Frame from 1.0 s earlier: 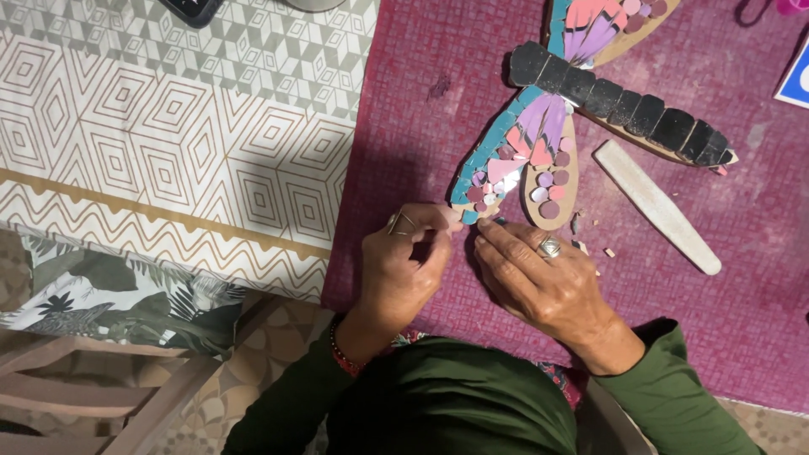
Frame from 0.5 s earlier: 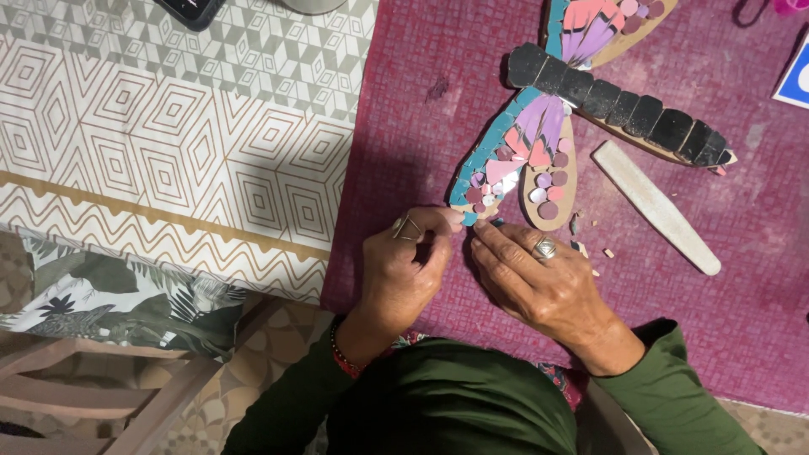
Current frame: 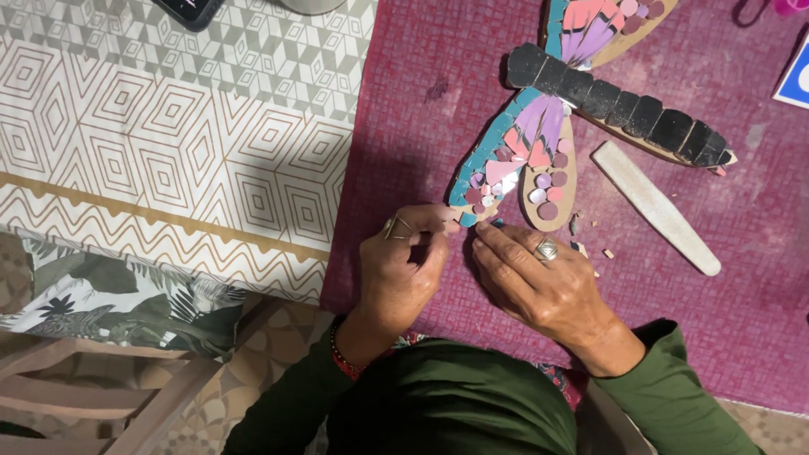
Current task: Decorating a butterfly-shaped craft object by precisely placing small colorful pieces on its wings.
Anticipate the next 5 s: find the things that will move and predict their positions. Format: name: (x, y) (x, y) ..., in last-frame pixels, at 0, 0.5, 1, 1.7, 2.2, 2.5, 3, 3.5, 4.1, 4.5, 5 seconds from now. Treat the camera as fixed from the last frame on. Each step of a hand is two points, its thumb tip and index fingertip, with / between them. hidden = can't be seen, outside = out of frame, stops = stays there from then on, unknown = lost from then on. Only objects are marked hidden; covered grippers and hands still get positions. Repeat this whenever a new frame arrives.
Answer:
left hand: (441, 226)/(443, 228) (453, 229)/(450, 231) (451, 231)/(450, 232) (481, 225)/(464, 222) (460, 224)/(456, 219) (449, 224)/(455, 214) (445, 230)/(452, 216) (443, 232)/(447, 221) (440, 231)/(442, 225) (445, 231)/(447, 227) (442, 230)/(450, 227)

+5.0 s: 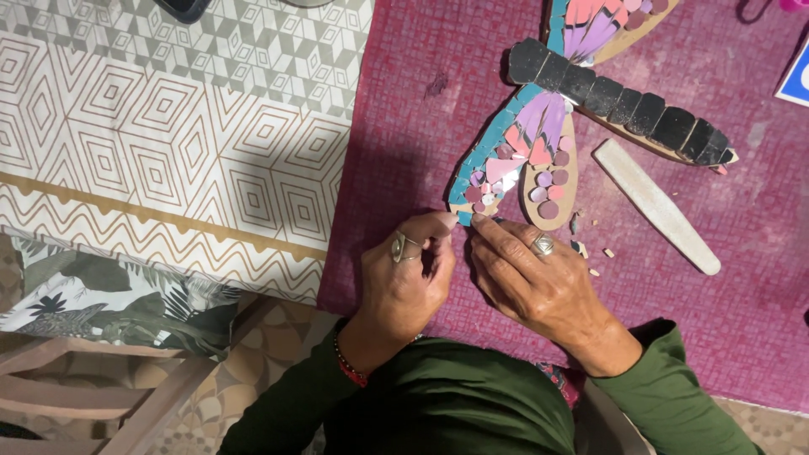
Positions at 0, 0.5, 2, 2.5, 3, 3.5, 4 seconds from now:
left hand: (441, 229)/(449, 226) (439, 230)/(446, 227) (465, 224)/(452, 227) (469, 220)/(448, 223) (462, 219)/(448, 220) (460, 219)/(445, 216) (442, 235)/(429, 236)
right hand: (476, 254)/(476, 249) (476, 254)/(477, 252) (495, 246)/(496, 240) (483, 253)/(486, 252) (483, 255)/(484, 252) (481, 260)/(480, 252) (472, 271)/(472, 266)

